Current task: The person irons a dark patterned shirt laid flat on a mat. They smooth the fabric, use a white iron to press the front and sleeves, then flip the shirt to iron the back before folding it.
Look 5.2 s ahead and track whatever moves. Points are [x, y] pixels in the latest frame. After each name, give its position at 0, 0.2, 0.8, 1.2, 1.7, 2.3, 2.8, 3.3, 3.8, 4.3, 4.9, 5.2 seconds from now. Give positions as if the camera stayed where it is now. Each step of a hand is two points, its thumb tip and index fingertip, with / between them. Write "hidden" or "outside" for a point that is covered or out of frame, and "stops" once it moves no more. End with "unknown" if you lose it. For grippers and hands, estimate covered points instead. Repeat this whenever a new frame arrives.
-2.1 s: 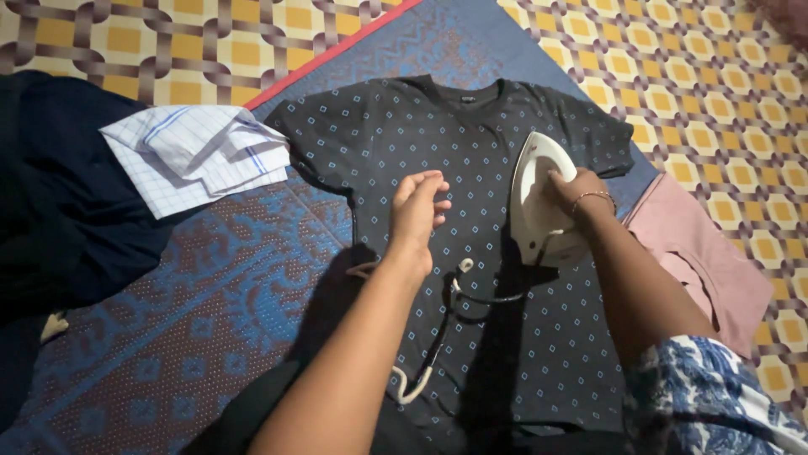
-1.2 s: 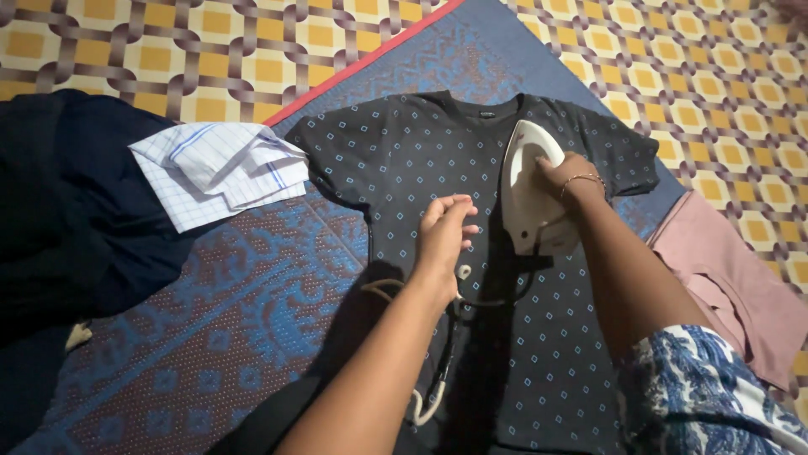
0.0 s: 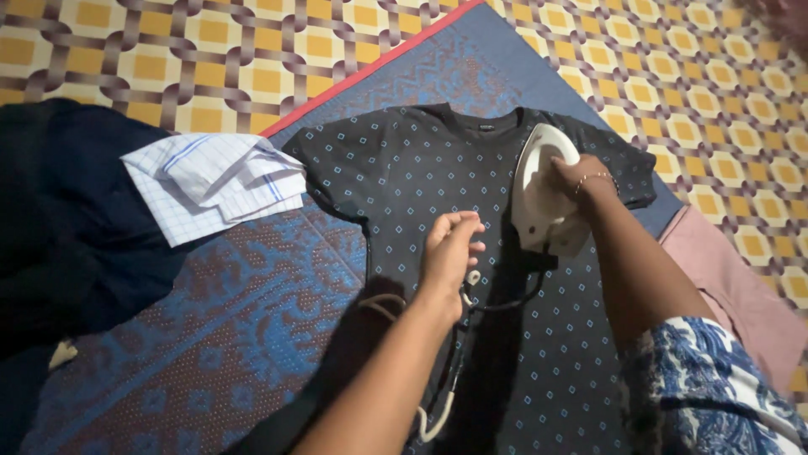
white clothes iron: [547, 192] [562, 230] [580, 246] [571, 178] [600, 237] [646, 378] [637, 324] [637, 272] [657, 369] [603, 368] [492, 354] [481, 294]
left hand: [472, 220]/[475, 219] [470, 221]/[473, 218] [483, 229]/[486, 227] [489, 227]/[491, 227] [492, 226]/[493, 224] [493, 225]/[493, 222] [502, 223]/[502, 221] [507, 221]/[507, 218] [500, 224]/[500, 222] [512, 223]/[511, 220] [507, 221]/[507, 218] [499, 219]/[500, 215]
right hand: [554, 163]/[575, 172] [568, 201]/[588, 208] [590, 218]/[600, 224] [579, 150]/[599, 155] [610, 210]/[623, 217] [662, 358]/[668, 363] [648, 301]/[658, 300] [650, 249]/[663, 253] [670, 349]/[681, 356] [609, 368]/[618, 357] [497, 367]/[514, 351] [481, 281]/[494, 272]

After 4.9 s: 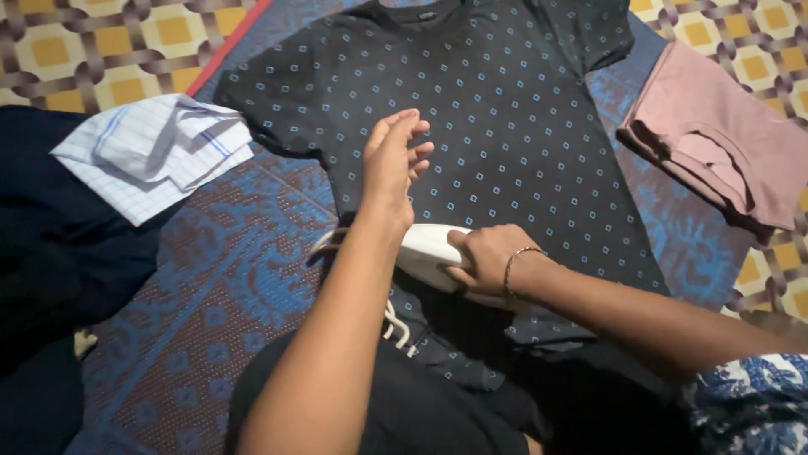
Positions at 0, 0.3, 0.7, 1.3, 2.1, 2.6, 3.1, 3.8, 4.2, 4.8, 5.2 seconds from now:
white clothes iron: [442, 258] [425, 205] [343, 108] [412, 232] [436, 247] outside hidden [69, 212] [105, 241] [96, 237] [109, 331]
left hand: [412, 116]/[417, 115] [404, 118]/[408, 114] [376, 104]/[382, 101] [365, 109]/[365, 105] [434, 258]/[421, 239] outside unknown
right hand: [447, 269]/[464, 249] [418, 191]/[433, 179] [342, 94]/[363, 86] [393, 207]/[410, 190] [432, 346]/[444, 294] [565, 309]/[567, 289] [445, 307]/[439, 282] [201, 418]/[196, 392] [180, 447]/[172, 437] outside [634, 273]/[641, 258]

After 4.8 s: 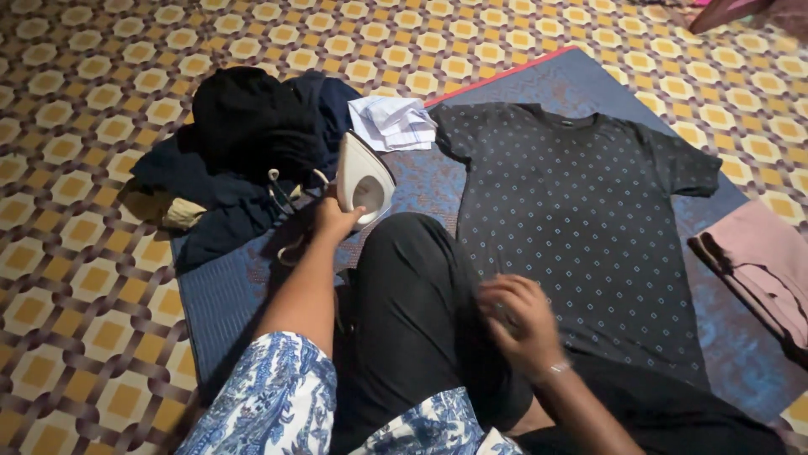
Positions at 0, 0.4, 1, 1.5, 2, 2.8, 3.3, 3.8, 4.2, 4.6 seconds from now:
white clothes iron: [365, 181] [369, 199] stops
dark patterned T-shirt: [568, 221] [568, 221] [580, 247] [569, 219] [576, 217] [576, 219] [588, 226] [570, 162] [675, 71] [632, 114]
left hand: [363, 210]/[344, 198] [357, 181]/[317, 170] [555, 310]/[561, 283] [599, 339]/[611, 291] [598, 322]/[609, 278] [597, 308]/[603, 298] [753, 144]/[762, 142] outside outside outside
right hand: [490, 316]/[484, 300] [709, 334]/[718, 329] [705, 406]/[728, 418] [599, 324]/[616, 298] [607, 333]/[635, 281] [607, 333]/[624, 303] [626, 336]/[634, 319] [682, 299]/[685, 288] outside outside

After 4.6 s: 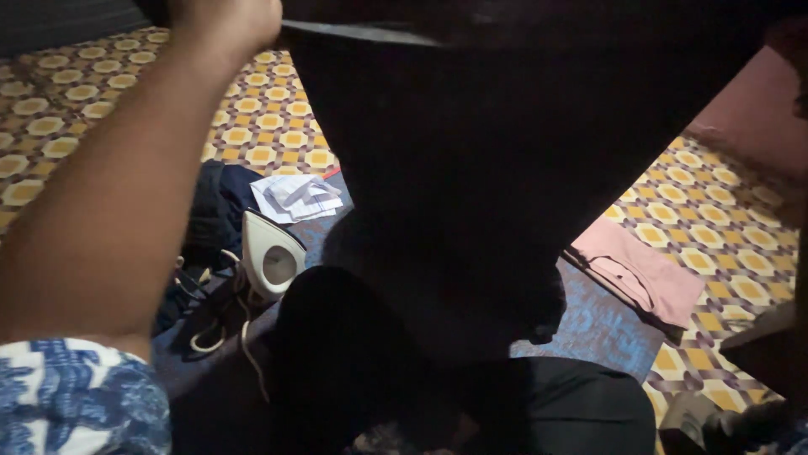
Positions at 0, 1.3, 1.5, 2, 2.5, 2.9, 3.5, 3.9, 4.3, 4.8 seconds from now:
dark patterned T-shirt: [467, 152] [484, 81] outside [469, 190] [470, 181] [475, 190] [465, 219] [477, 117] [520, 34] [458, 190]
left hand: [268, 2]/[259, 4] outside outside [365, 245]/[363, 240] [377, 210]/[370, 211] [359, 220]/[356, 215] [369, 254]/[370, 261] [384, 46]/[375, 41] outside [363, 253]/[357, 247]
right hand: [759, 34]/[755, 26] outside outside [587, 267]/[585, 263] [598, 273]/[593, 267] [597, 284]/[601, 283] [578, 328]/[578, 331] [615, 88]/[615, 89] [704, 37]/[715, 29] [564, 274]/[567, 269]

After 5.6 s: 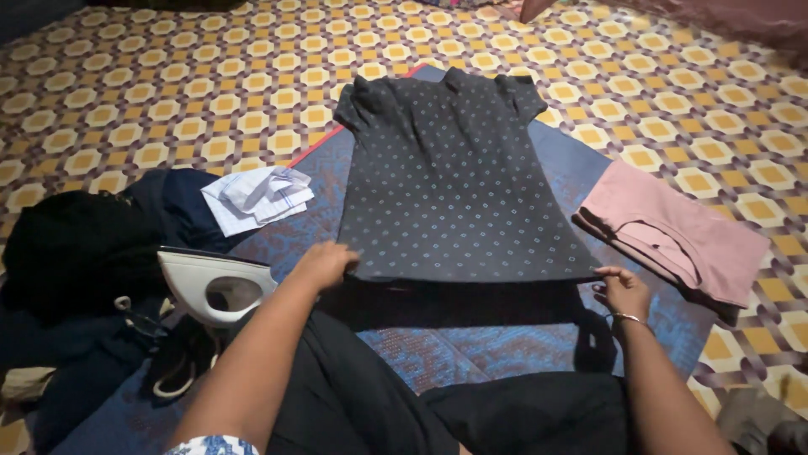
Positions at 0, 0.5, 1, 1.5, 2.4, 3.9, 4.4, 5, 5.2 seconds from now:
dark patterned T-shirt: [452, 179] [452, 187] [456, 189] [450, 192] [452, 194] [455, 195] [454, 191] [451, 200] [449, 205]
left hand: [341, 272]/[356, 261] [344, 282]/[350, 272] [345, 287]/[355, 277] [336, 310]/[351, 290] [347, 316]/[354, 299] [364, 305]/[371, 287] stops
right hand: [607, 272]/[599, 270] [599, 278]/[587, 275] [601, 279]/[591, 276] [592, 294]/[583, 289] [580, 298]/[587, 298] [591, 287]/[593, 275] [584, 297]/[592, 299] [584, 309]/[592, 304] [585, 313]/[595, 308]

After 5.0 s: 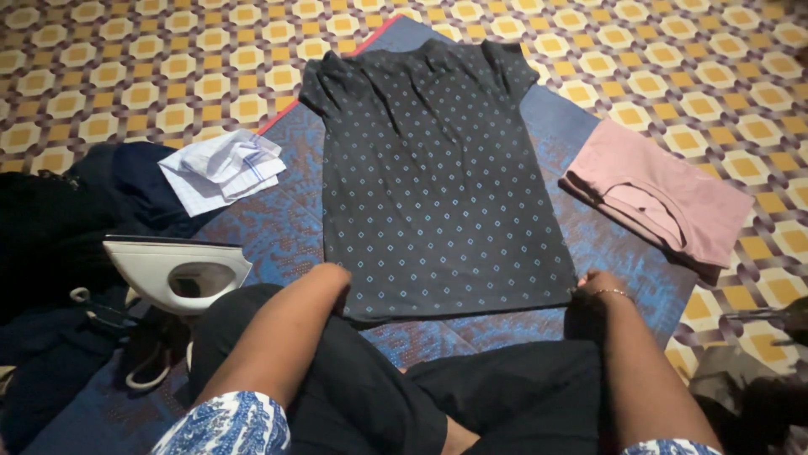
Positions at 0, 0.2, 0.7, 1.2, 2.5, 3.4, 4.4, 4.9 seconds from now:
dark patterned T-shirt: [436, 179] [433, 185] [425, 181] [418, 186] [398, 203] [431, 162] [425, 150] [412, 145]
left hand: [347, 286]/[355, 273] [347, 287]/[355, 275] [349, 288]/[357, 278] [351, 290]/[358, 283] [246, 212]/[239, 200] [342, 122]/[328, 126] [321, 68]/[303, 73] [354, 79]/[346, 65]
right hand: [572, 288]/[581, 283] [573, 292]/[584, 286] [539, 272]/[546, 263] [542, 278]/[552, 270] [516, 289]/[524, 281] [533, 128]/[543, 134] [533, 80]/[544, 89] [494, 101]/[500, 76]

